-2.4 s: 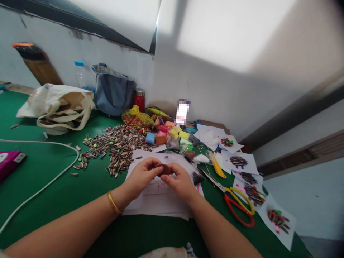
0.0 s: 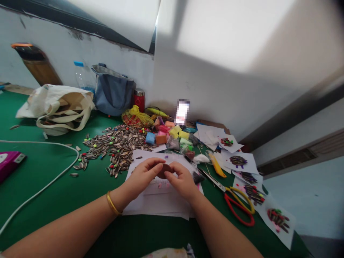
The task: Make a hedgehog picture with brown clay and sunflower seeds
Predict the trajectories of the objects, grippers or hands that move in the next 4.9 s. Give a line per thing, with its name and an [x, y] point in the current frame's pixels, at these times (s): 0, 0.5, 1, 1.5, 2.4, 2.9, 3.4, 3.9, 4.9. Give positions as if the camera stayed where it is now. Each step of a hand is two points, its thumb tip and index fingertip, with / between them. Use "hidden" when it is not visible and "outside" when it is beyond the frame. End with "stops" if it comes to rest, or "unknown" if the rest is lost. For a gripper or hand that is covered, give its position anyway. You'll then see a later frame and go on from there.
right hand: [165, 173]/[165, 174] [164, 175]/[165, 178] [164, 174]/[165, 177] [163, 174]/[163, 176] [165, 171]/[164, 168] [167, 167]/[164, 167] [162, 176]/[162, 175] [161, 177]/[161, 172] [163, 169]/[162, 166]

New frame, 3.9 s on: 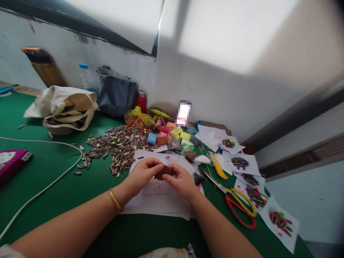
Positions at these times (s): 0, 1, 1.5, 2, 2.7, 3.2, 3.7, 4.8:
right hand: [162, 176]/[162, 172] [164, 169]/[163, 166] [165, 168]/[163, 170] [167, 166]/[164, 168] [165, 165]/[166, 167] [162, 170]/[162, 169] [162, 169]/[164, 168] [163, 170]/[167, 166]

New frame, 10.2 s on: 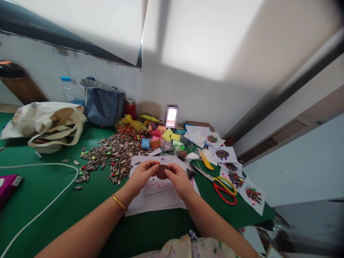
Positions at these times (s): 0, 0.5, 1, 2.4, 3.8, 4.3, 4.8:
left hand: [160, 167]/[160, 165] [163, 171]/[160, 169] [162, 169]/[161, 169] [164, 171]/[161, 170] [164, 173]/[163, 170] [165, 177]/[163, 174] [166, 178]/[162, 176]

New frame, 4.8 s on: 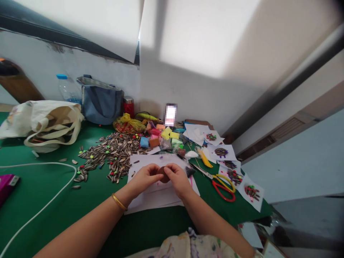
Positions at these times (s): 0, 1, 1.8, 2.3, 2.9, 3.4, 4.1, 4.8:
brown clay disc: [164, 174] [159, 170] [161, 174] [164, 177] [164, 177] [157, 169] stops
scissors with red and yellow handles: [216, 180] [213, 178] [194, 189] [190, 190] [189, 189] [197, 183] [209, 180] [208, 175]
left hand: [165, 176]/[161, 175] [161, 168]/[161, 166] [164, 173]/[165, 171] [167, 175]/[170, 175] [167, 176]/[166, 180] [160, 166]/[160, 169] [161, 166]/[161, 168] [161, 170]/[158, 158]
right hand: [164, 168]/[165, 171] [222, 185]/[215, 175] [192, 206]/[187, 179] [187, 207]/[182, 183] [188, 205]/[184, 189] [195, 194]/[196, 178] [206, 184]/[206, 176] [203, 175]/[199, 167]

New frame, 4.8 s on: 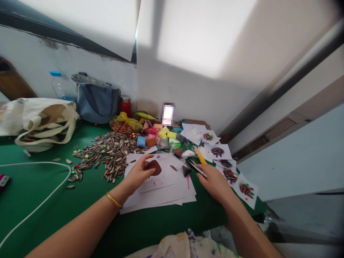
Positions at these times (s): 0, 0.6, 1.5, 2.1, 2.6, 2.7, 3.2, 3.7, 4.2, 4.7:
brown clay disc: [154, 168] [156, 170] [158, 172] stops
left hand: [157, 170]/[154, 157] [158, 172]/[154, 162] [152, 166]/[153, 168] [152, 173]/[156, 170] [153, 173]/[155, 171] [153, 173]/[155, 171] [153, 173]/[156, 172] [155, 176]/[156, 175] [155, 179]/[157, 177] [156, 179]/[160, 177]
right hand: [199, 174]/[196, 166] [160, 164]/[157, 164] [161, 168]/[159, 168] [159, 168]/[158, 168] [161, 172]/[158, 170] [161, 172]/[158, 170] [161, 172]/[158, 170] [161, 172]/[157, 170] [162, 170]/[158, 168] [169, 180]/[160, 175]

